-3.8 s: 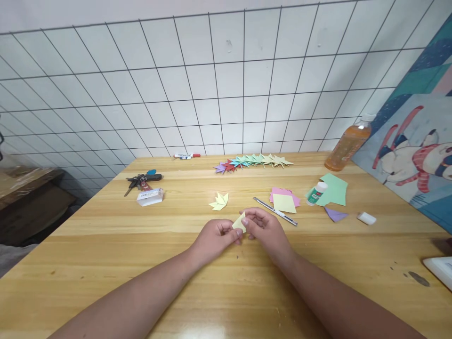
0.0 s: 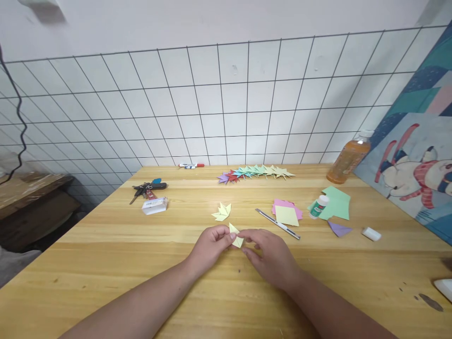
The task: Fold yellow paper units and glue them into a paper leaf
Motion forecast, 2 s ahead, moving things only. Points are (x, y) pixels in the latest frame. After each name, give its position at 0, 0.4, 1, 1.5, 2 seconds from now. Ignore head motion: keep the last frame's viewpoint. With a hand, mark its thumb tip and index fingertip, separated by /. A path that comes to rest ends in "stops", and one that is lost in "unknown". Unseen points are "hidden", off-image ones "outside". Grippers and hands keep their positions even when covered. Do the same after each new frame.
left hand: (238, 234)/(234, 245) (238, 235)/(239, 244) (240, 239)/(239, 247) (240, 240)/(239, 249) (244, 246)/(240, 249)
right hand: (247, 249)/(236, 237) (248, 247)/(240, 236) (251, 245)/(242, 233) (248, 246)/(242, 237) (248, 241)/(244, 243)

